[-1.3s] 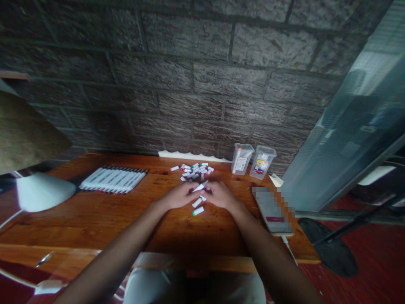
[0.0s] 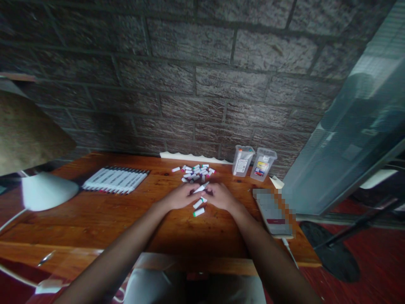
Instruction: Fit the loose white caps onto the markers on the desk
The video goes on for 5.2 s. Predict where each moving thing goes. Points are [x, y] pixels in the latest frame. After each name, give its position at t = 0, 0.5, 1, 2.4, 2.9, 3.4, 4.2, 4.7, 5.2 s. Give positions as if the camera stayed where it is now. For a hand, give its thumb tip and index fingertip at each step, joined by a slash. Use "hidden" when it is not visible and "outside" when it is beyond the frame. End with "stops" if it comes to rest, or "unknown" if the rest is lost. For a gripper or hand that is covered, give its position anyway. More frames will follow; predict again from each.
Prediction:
white marker pen: [200, 188] [200, 189] [200, 189] [197, 185] [191, 177] [192, 179] [192, 180] [193, 182] [194, 184]
left hand: [204, 195]/[197, 199] [204, 195]/[197, 199] [204, 195]/[198, 199] [202, 188]/[199, 192] [196, 179]/[197, 178] [197, 180]/[198, 181] [198, 181]/[198, 183] [199, 183]/[199, 185] [200, 185]/[200, 188]

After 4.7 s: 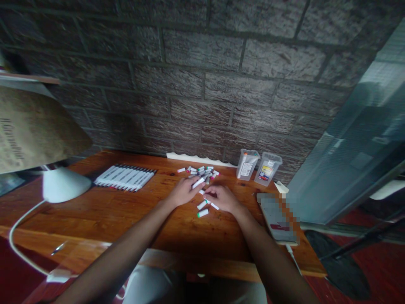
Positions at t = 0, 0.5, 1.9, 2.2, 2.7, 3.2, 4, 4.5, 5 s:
white marker pen: [198, 182] [199, 184] [202, 189] stops
left hand: [204, 184]/[204, 185] [205, 186]/[205, 188] [207, 192]/[202, 196] stops

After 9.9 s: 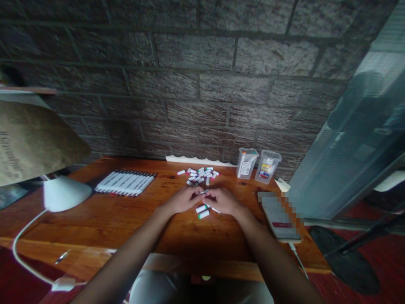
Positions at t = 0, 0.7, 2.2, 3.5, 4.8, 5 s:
white marker pen: [202, 193] [202, 192] [203, 192] [205, 194] [193, 205] [194, 205]
left hand: [206, 196]/[204, 199] [206, 196]/[204, 199] [206, 196]/[205, 199] [208, 197]/[206, 199] [204, 195]/[205, 193] [197, 191]/[198, 191]

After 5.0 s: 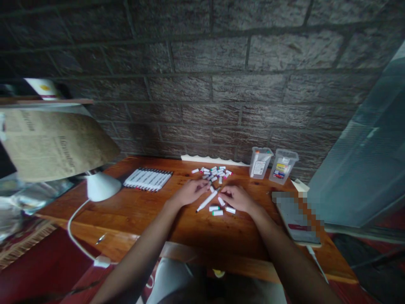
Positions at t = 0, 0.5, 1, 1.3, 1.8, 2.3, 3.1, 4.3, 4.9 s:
left hand: [210, 189]/[211, 189] [202, 173]/[195, 181] [197, 173]/[194, 181] [191, 170]/[188, 178] [195, 174]/[194, 177] [192, 175]/[191, 175] [191, 176]/[186, 174] stops
right hand: [219, 196]/[218, 200] [218, 195]/[223, 203] [214, 185]/[221, 200] [219, 185]/[227, 201] [219, 187]/[225, 200] [217, 189]/[223, 201] [217, 192]/[224, 201] stops

